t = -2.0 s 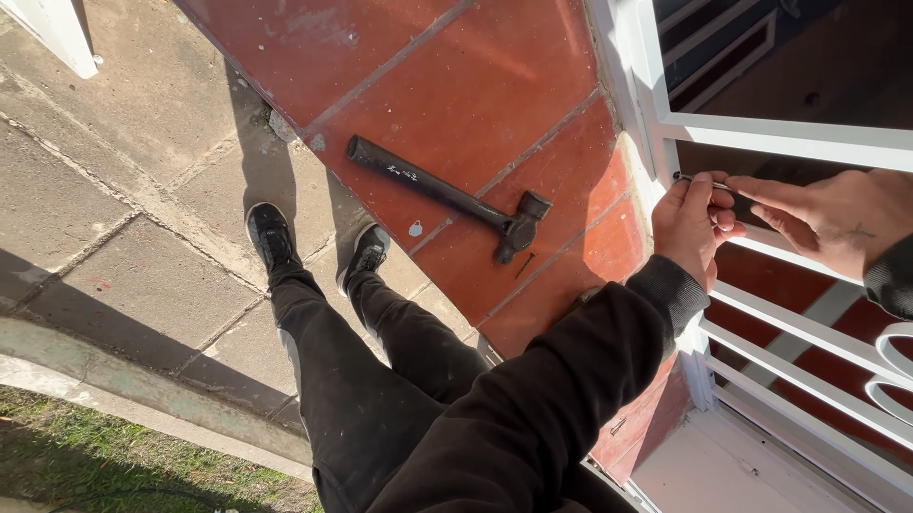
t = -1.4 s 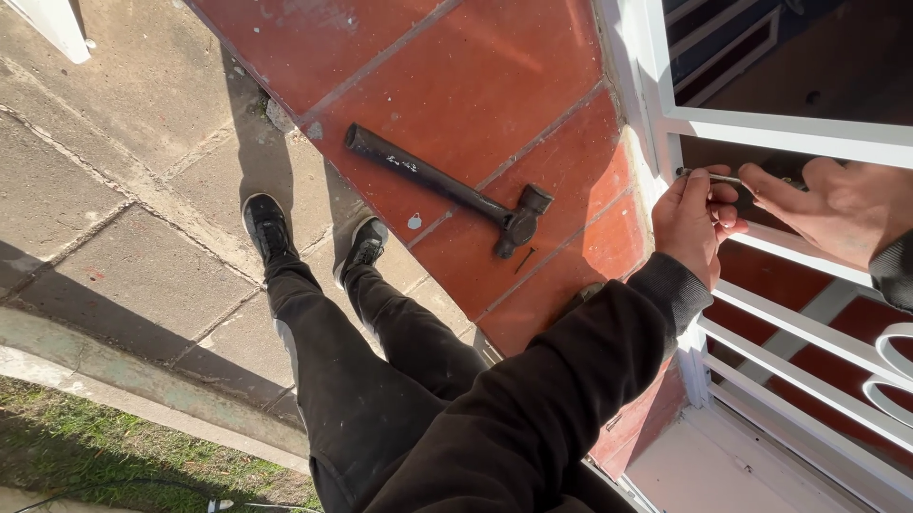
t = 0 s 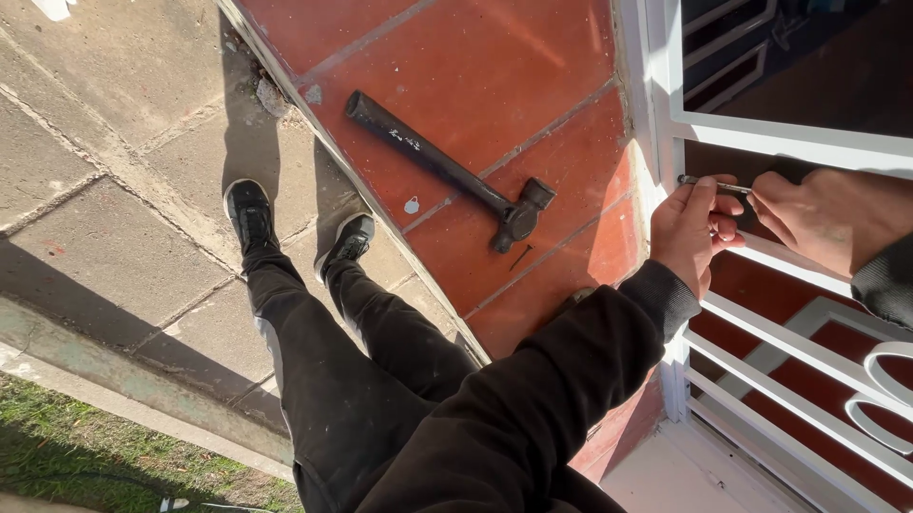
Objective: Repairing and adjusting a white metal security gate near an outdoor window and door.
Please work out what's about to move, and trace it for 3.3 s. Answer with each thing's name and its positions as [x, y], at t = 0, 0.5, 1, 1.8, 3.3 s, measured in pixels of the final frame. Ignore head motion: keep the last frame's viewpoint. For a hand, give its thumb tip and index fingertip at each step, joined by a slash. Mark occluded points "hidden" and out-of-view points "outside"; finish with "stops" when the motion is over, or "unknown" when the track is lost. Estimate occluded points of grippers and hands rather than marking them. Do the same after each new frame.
screwdriver with yellow and dark handle: [747, 191] [752, 192] [767, 174] [761, 198] [716, 485]
left hand: [711, 181]/[733, 185] [720, 188]/[740, 195] [722, 165]/[742, 170] [720, 177]/[740, 180] [704, 497]/[730, 467]
right hand: [762, 218]/[779, 210] [755, 199]/[762, 203] [905, 220]/[892, 195] [782, 225]/[771, 192] outside/[651, 512]

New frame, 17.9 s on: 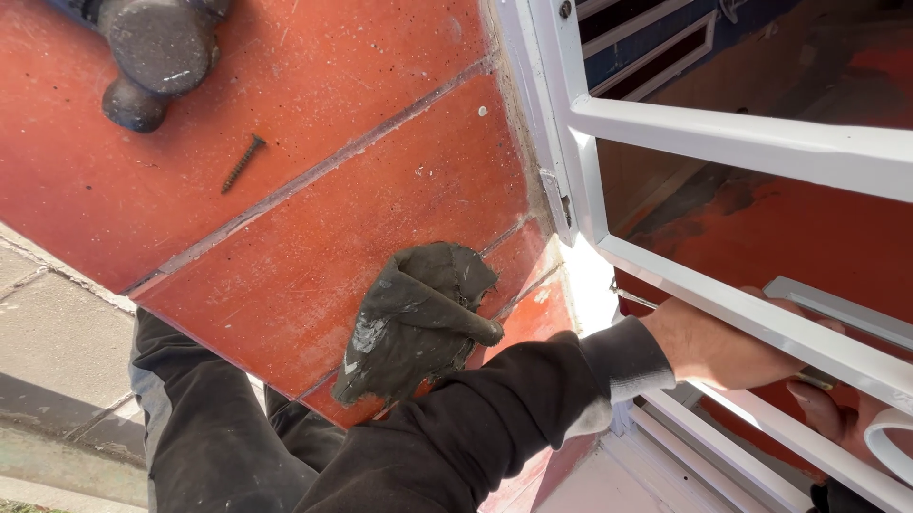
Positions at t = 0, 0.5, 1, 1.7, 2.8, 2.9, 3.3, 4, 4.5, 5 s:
screwdriver with yellow and dark handle: [799, 373] [800, 362] [782, 396] hidden [705, 341] [687, 333] [687, 319] [663, 328] [676, 302] [674, 292]
left hand: [803, 355]/[805, 350] [781, 335]/[791, 315] [779, 361]/[767, 349] [720, 368]/[732, 335] [258, 479]/[248, 458] [258, 480]/[248, 460] [256, 485]/[249, 470] [246, 489]/[243, 476] [247, 483]/[245, 471] [245, 480]/[243, 468]

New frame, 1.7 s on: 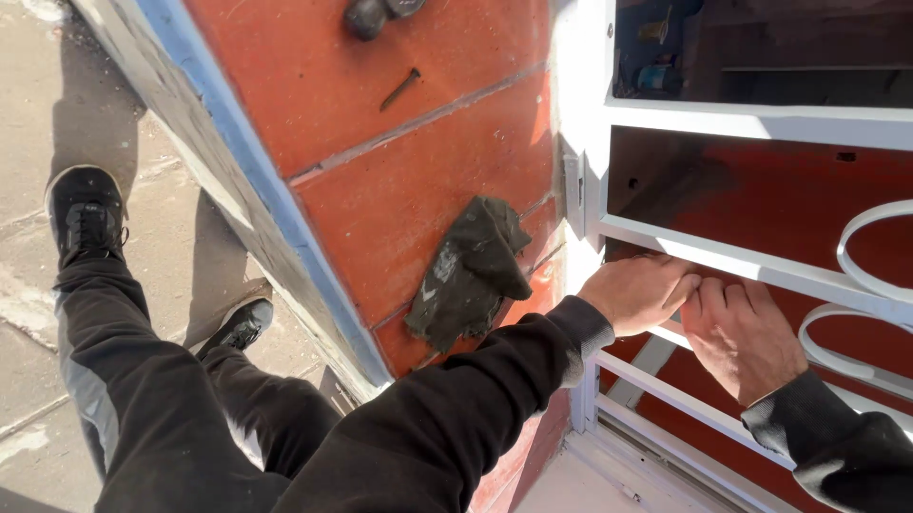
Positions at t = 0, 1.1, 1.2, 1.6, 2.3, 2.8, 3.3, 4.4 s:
screwdriver with yellow and dark handle: hidden [665, 284] [651, 280] [648, 273] [638, 272] [639, 262] [635, 259] [626, 248]
left hand: [688, 284]/[691, 263] [214, 491]/[197, 471] [214, 491]/[198, 473] [216, 493]/[203, 481] [211, 492]/[201, 483] [211, 486]/[203, 479] stops
right hand: [706, 303]/[714, 288] [647, 289]/[650, 301] [659, 306]/[667, 306] [665, 288]/[688, 304] [641, 283]/[679, 290] [641, 264]/[678, 296] [660, 256]/[676, 254] [629, 254]/[674, 277]

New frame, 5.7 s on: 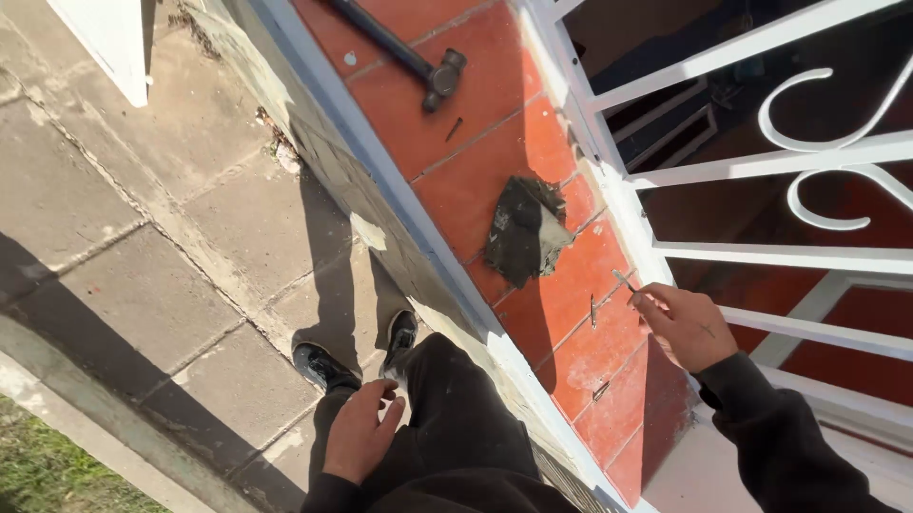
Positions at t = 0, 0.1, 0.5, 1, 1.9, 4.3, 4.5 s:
screwdriver with yellow and dark handle: [636, 294] [621, 366] [671, 357] [792, 249] [720, 248] [662, 264] hidden
left hand: [405, 402]/[398, 387] [486, 405]/[479, 374] [700, 386]/[703, 360] [797, 266]/[800, 241] [731, 253]/[725, 229] [657, 262]/[664, 260] [715, 219]/[711, 220]
right hand: [640, 295]/[639, 306] [639, 337]/[621, 339] [667, 353]/[646, 352] [582, 396]/[571, 383] [432, 451]/[428, 436] [407, 469]/[395, 465] [364, 463]/[353, 455]

